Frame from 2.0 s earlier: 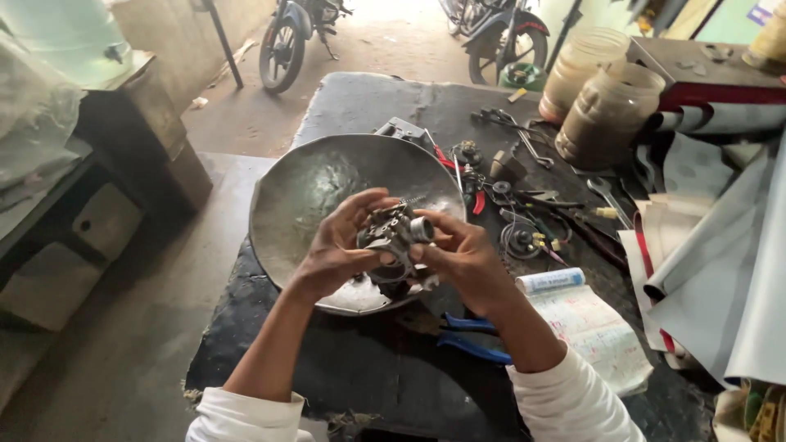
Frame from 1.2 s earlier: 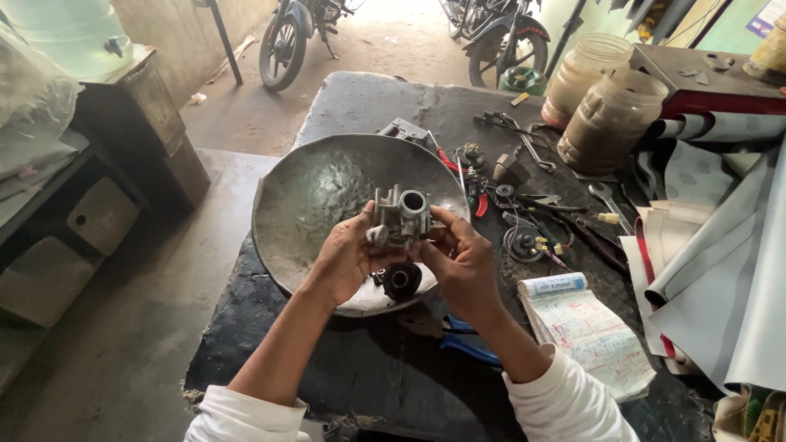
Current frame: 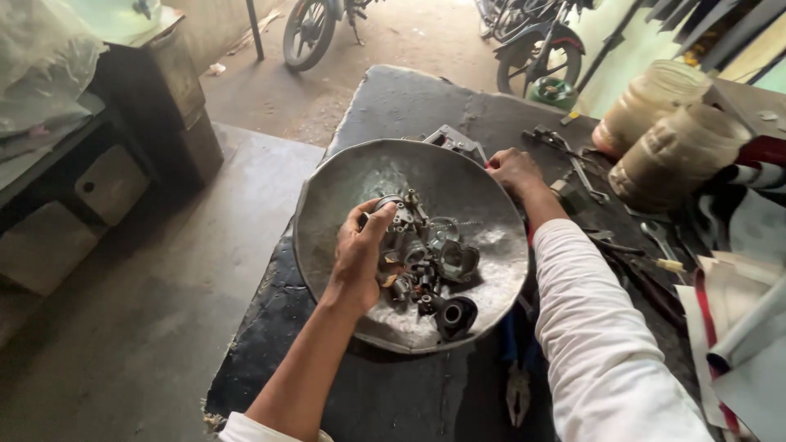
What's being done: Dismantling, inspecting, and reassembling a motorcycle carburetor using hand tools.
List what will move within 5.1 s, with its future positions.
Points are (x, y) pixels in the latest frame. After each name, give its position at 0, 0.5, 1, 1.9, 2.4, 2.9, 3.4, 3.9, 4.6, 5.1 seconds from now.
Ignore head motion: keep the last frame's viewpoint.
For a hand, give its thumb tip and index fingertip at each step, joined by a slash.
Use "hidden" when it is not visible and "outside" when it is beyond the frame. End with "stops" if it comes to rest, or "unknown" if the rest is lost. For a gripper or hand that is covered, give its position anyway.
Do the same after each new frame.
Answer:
silver carburetor body: (395, 219) (384, 219) (386, 225) (392, 229) (405, 236) (401, 235) stops
red-handled screwdriver: (490, 165) (499, 154) (486, 278) (484, 286) (479, 292) (471, 290) (460, 288) (459, 289) (458, 286) (450, 285)
left hand: (392, 212)/(382, 201) (378, 213)/(370, 195) (394, 224)/(378, 207) (404, 236)/(387, 216) (415, 247)/(398, 225) (413, 244)/(395, 221) (416, 245)/(394, 221) (413, 255)/(390, 220) stops
right hand: (480, 166)/(487, 161) (492, 156)/(504, 157) (488, 273)/(487, 269) (476, 289)/(468, 277) (462, 299)/(455, 280) (455, 300)/(449, 276) (452, 295)/(441, 280) (451, 292)/(438, 281) (452, 285)/(433, 282) (450, 305)/(434, 273)

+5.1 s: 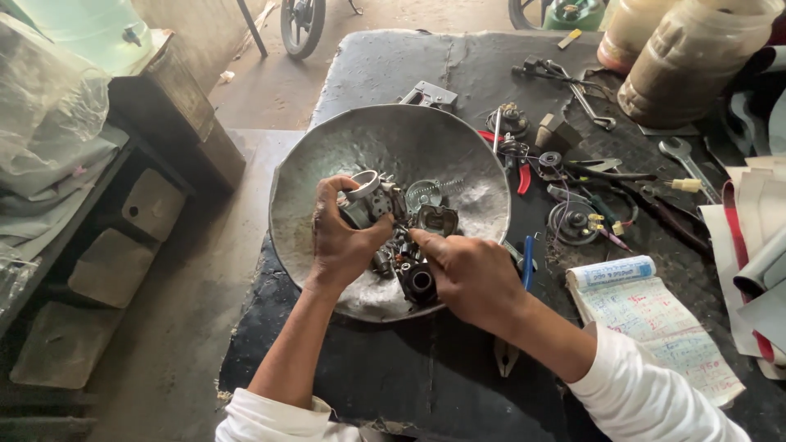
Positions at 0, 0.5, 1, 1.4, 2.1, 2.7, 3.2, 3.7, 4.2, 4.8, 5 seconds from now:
red-handled screwdriver: (418, 241) (421, 239) (417, 234) (419, 234) (424, 231) (421, 236) (419, 236) (419, 233) (412, 221) (405, 222) (403, 219)
left hand: (386, 217)/(356, 188) (387, 216)/(357, 186) (386, 214)/(357, 187) (388, 213)/(357, 187) (382, 213)/(355, 189) (388, 218)/(361, 194) (388, 212)/(361, 195) (386, 210)/(358, 193) (382, 206)/(351, 192) (372, 201)/(340, 188) (372, 200)/(340, 186)
right hand: (435, 261)/(416, 231) (422, 247)/(409, 236) (427, 252)/(412, 230) (424, 241)/(412, 232) (441, 247)/(427, 227) (435, 255)/(418, 235) (433, 248)/(419, 230) (436, 251)/(419, 229) (427, 232)/(426, 234) (411, 232)/(398, 231) (429, 231)/(406, 221)

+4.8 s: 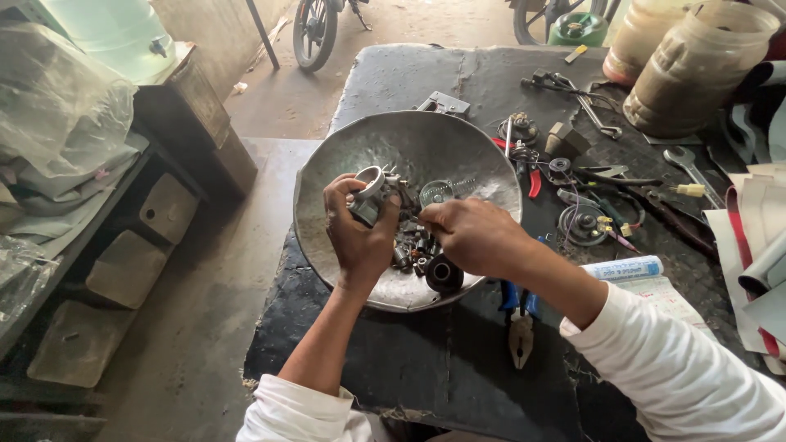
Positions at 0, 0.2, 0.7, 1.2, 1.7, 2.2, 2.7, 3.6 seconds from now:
red-handled screwdriver: (424, 219) (421, 217) (418, 221) (413, 221) stops
right hand: (430, 228)/(417, 228) (447, 227)/(423, 219) (418, 223)/(411, 235) (435, 232)/(424, 220) (411, 224)/(413, 233) (411, 226)/(412, 228) (401, 223)/(400, 234) (404, 218)/(395, 228)

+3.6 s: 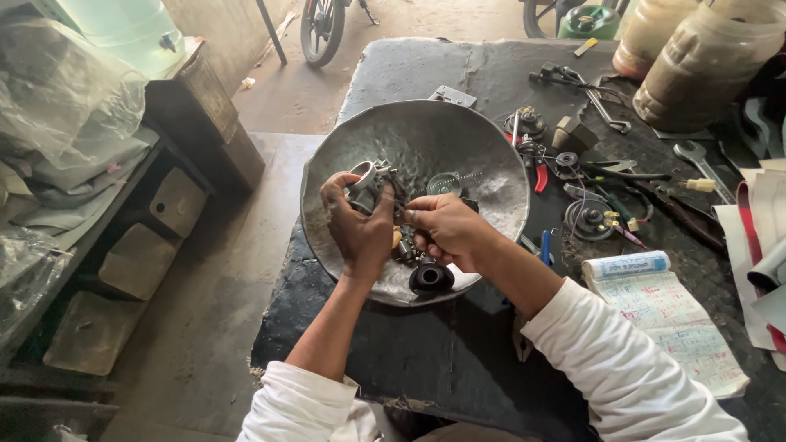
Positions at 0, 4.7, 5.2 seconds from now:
red-handled screwdriver: (413, 212) hidden (463, 222)
left hand: (387, 189)/(356, 179) (386, 177)/(365, 161) (391, 195)/(371, 179)

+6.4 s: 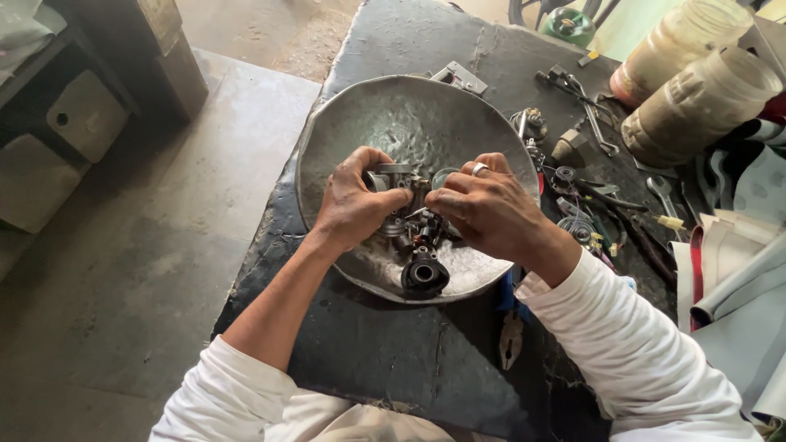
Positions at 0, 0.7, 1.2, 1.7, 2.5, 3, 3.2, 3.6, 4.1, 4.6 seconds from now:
left hand: (405, 194)/(390, 172) (406, 196)/(389, 172) (401, 189)/(385, 167) (400, 192)/(380, 168) (399, 192)/(380, 168) (397, 187)/(377, 162) (396, 188)/(377, 163) (396, 187)/(377, 163) (397, 188)/(379, 164) (396, 183)/(375, 159)
right hand: (441, 212)/(430, 205) (439, 219)/(432, 208) (441, 213)/(438, 205) (436, 219)/(432, 211) (442, 224)/(429, 211) (435, 227)/(432, 216) (435, 229)/(430, 214) (434, 226)/(428, 211) (437, 226)/(433, 217) (431, 222)/(431, 215)

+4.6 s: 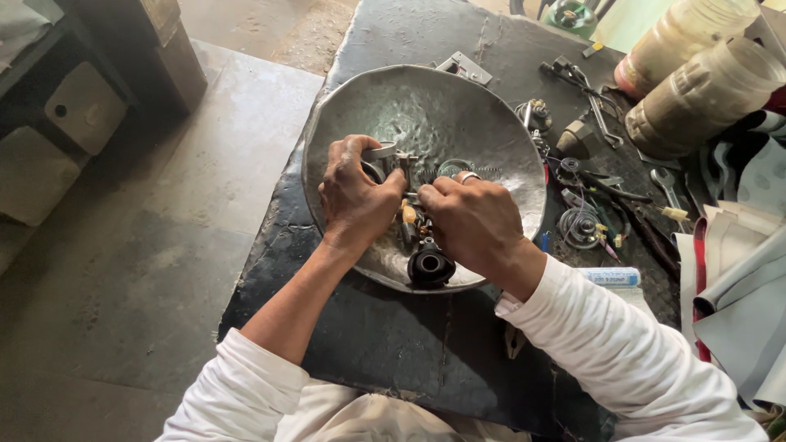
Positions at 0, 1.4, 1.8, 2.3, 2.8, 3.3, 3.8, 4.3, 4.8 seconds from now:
red-handled screwdriver: (422, 198) (528, 323) (492, 323) (482, 348) (458, 335) stops
left hand: (398, 173)/(377, 149) (382, 151)/(363, 140) (374, 140)/(367, 143) (366, 133)/(377, 147) (348, 135)/(382, 141) (341, 128)/(372, 139) (362, 130)/(366, 131) (360, 134)/(369, 137) (364, 134)/(370, 139)
right hand: (434, 211)/(433, 205) (496, 274)/(498, 285) (482, 310)/(490, 305) (480, 313)/(496, 331) (466, 232)/(470, 222) (406, 191)/(399, 187) (411, 192)/(402, 191) (416, 189)/(402, 192) (416, 188)/(407, 186)

